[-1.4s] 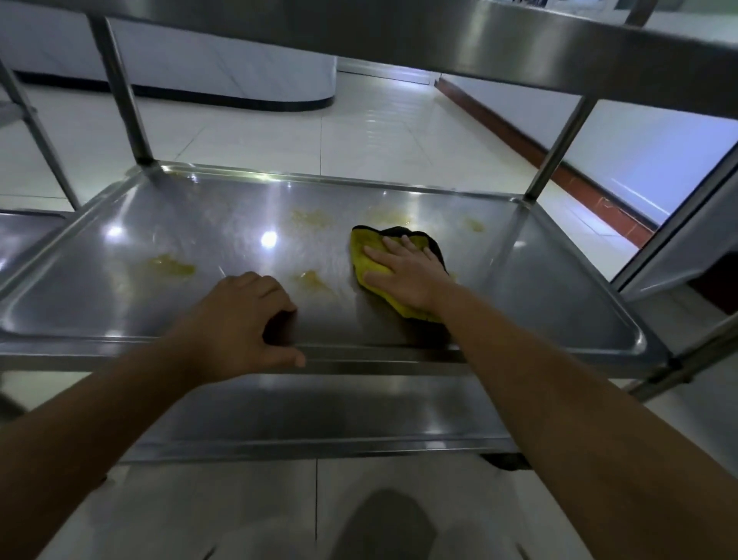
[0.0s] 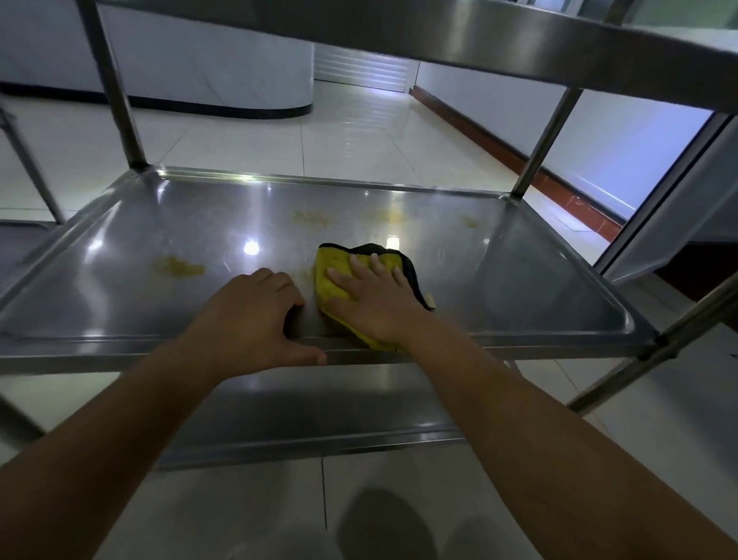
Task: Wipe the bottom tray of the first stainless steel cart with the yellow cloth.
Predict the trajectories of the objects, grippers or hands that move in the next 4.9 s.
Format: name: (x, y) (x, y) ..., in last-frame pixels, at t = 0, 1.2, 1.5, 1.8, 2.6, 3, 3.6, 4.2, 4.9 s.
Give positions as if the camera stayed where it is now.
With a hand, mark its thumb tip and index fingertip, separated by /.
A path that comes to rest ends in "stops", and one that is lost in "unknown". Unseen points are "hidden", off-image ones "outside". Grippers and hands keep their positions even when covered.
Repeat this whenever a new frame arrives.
yellow cloth with black trim: (367, 293) (458, 324) (403, 324) (491, 326) (537, 300) (398, 279) (541, 296) (506, 264) (470, 257)
left hand: (326, 361)/(298, 323) (367, 346)/(357, 258) (334, 311)/(334, 262) (411, 295)/(389, 253) (385, 319)/(363, 250) (373, 311)/(342, 255) (374, 318)/(353, 277) (382, 308)/(348, 290) (389, 309)/(359, 277)
right hand: (327, 296)/(326, 266) (421, 329)/(421, 314) (363, 344)/(363, 318) (462, 341)/(457, 321) (501, 294)/(497, 278) (366, 283)/(368, 255) (502, 287)/(514, 271) (476, 263)/(477, 239) (441, 254)/(439, 235)

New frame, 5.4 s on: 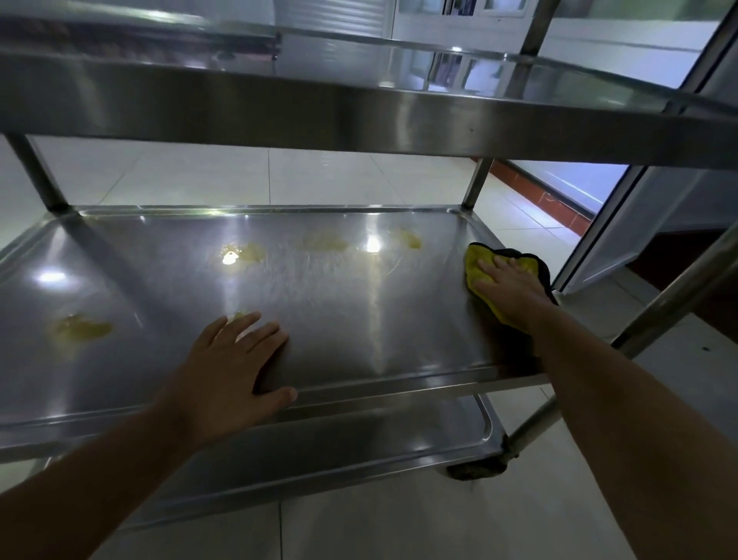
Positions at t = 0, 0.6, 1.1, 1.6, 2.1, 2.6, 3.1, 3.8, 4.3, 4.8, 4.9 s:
yellow cloth with black trim: (509, 284) (362, 271) (330, 279) (191, 276) (91, 311) (299, 301) (296, 331) (36, 382) (285, 395) (107, 422) (45, 426)
left hand: (297, 376)/(270, 345) (288, 387)/(282, 317) (40, 370)/(32, 339) outside outside outside outside outside outside outside outside
right hand: (478, 295)/(472, 271) (328, 275)/(334, 251) (289, 281)/(308, 250) (142, 282)/(158, 255) (30, 326)/(42, 291) (262, 301)/(269, 275) (249, 334)/(260, 300) outside/(9, 346) (225, 375)/(276, 335) (40, 431)/(102, 417) outside/(40, 422)

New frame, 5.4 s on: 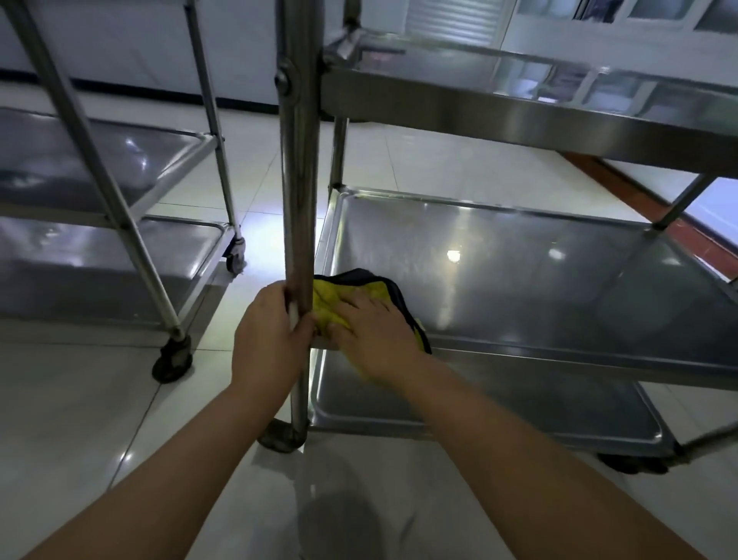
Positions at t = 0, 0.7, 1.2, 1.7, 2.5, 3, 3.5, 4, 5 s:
yellow cloth with black trim: (364, 314) (361, 245) (365, 303) (362, 269) (518, 268) (449, 281) (395, 306) (559, 347) (489, 348)
left hand: (309, 314)/(299, 295) (313, 314)/(299, 288) (315, 326)/(281, 268) (319, 313)/(288, 269) (320, 304)/(321, 252) (316, 307)/(314, 256) (306, 298)/(309, 257) (300, 299)/(312, 260) (373, 336)/(394, 300)
right hand: (329, 319)/(323, 297) (332, 248)/(327, 227) (340, 313)/(325, 286) (334, 274)/(327, 250) (491, 261)/(492, 247) (418, 275)/(421, 255) (365, 316)/(366, 288) (523, 336)/(524, 307) (473, 362)/(470, 333)

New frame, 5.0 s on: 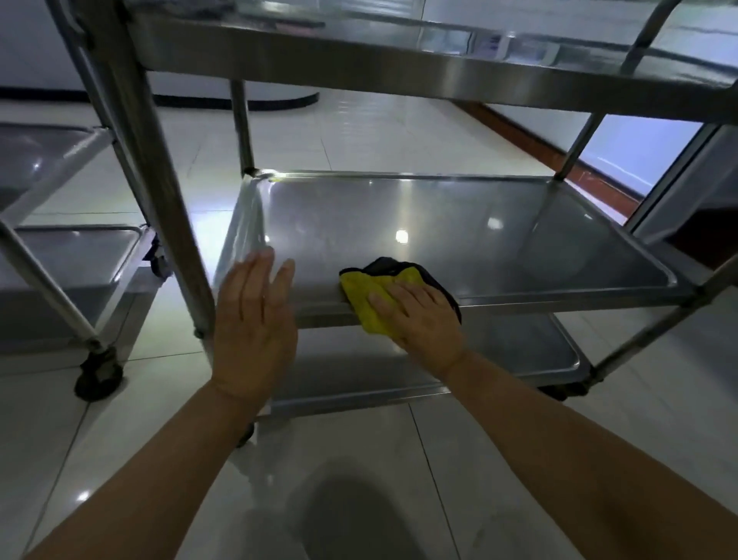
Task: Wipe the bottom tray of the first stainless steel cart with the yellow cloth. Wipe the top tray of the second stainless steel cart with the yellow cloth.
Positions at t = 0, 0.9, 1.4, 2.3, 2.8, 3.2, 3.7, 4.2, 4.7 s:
yellow cloth with black trim: (398, 298) (625, 281) (685, 282) outside outside outside outside outside outside
left hand: (271, 298)/(277, 255) (506, 312)/(507, 279) (522, 343)/(517, 278) outside outside outside outside outside outside
right hand: (387, 314)/(376, 286) (602, 302)/(615, 272) (705, 295)/(689, 273) outside outside outside outside outside outside

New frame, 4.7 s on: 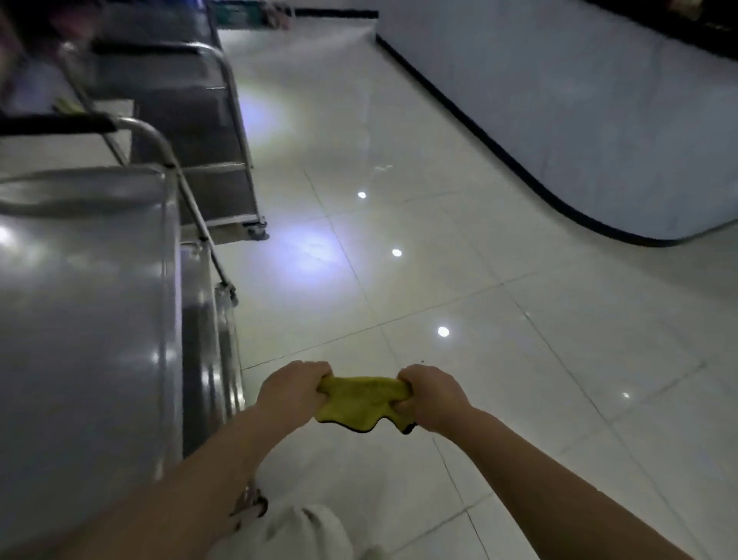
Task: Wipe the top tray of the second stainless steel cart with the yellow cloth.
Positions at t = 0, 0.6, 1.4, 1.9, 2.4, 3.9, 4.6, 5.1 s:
yellow cloth with black trim: (364, 402) (278, 264) (241, 234) (184, 245) (189, 260) (162, 246) (202, 274) (193, 237)
left hand: (322, 393)/(325, 394) (241, 274)/(252, 271) (225, 251)/(225, 243) (185, 261)/(170, 259) (191, 295)/(164, 312) (208, 293)/(166, 308) (212, 299)/(173, 306) (220, 319)/(169, 335)
right hand: (399, 404)/(401, 400) (304, 258)/(305, 252) (257, 223)/(253, 221) (214, 250)/(205, 247) (188, 266)/(168, 269) (162, 257)/(140, 252) (213, 282)/(188, 285) (213, 252)/(189, 243)

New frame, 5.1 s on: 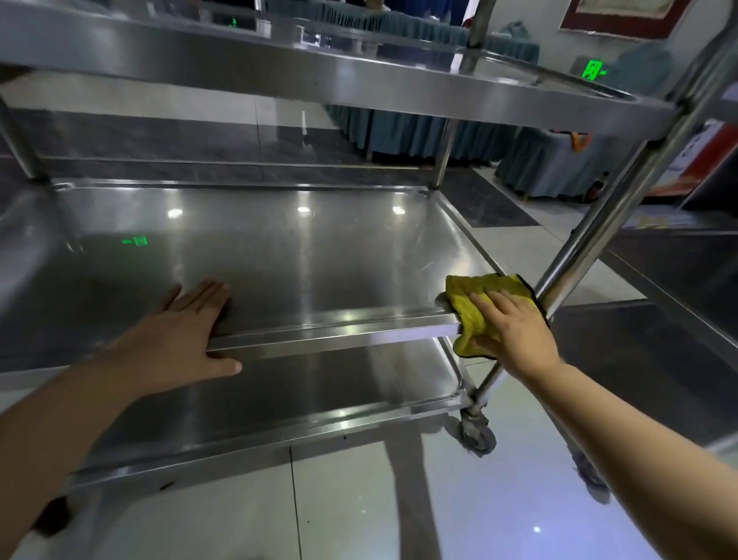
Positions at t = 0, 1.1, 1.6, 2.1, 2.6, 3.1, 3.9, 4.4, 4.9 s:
yellow cloth with black trim: (492, 313) (487, 303) (348, 287) (388, 243) (483, 272) (392, 302) (164, 312) (364, 300) (288, 330)
left hand: (243, 363)/(230, 277) (252, 366)/(244, 281) (265, 363)/(252, 283) (268, 358)/(254, 293) (268, 358)/(249, 284) (152, 351)/(140, 283) (112, 386)/(69, 292) (124, 388)/(74, 300) (128, 382)/(67, 296)
right hand: (476, 360)/(474, 309) (450, 301)/(464, 274) (316, 294)/(324, 258) (351, 246)/(363, 233) (449, 272)/(465, 251) (352, 304)/(365, 268) (115, 328)/(109, 288) (328, 306)/(332, 270) (238, 326)/(251, 290)

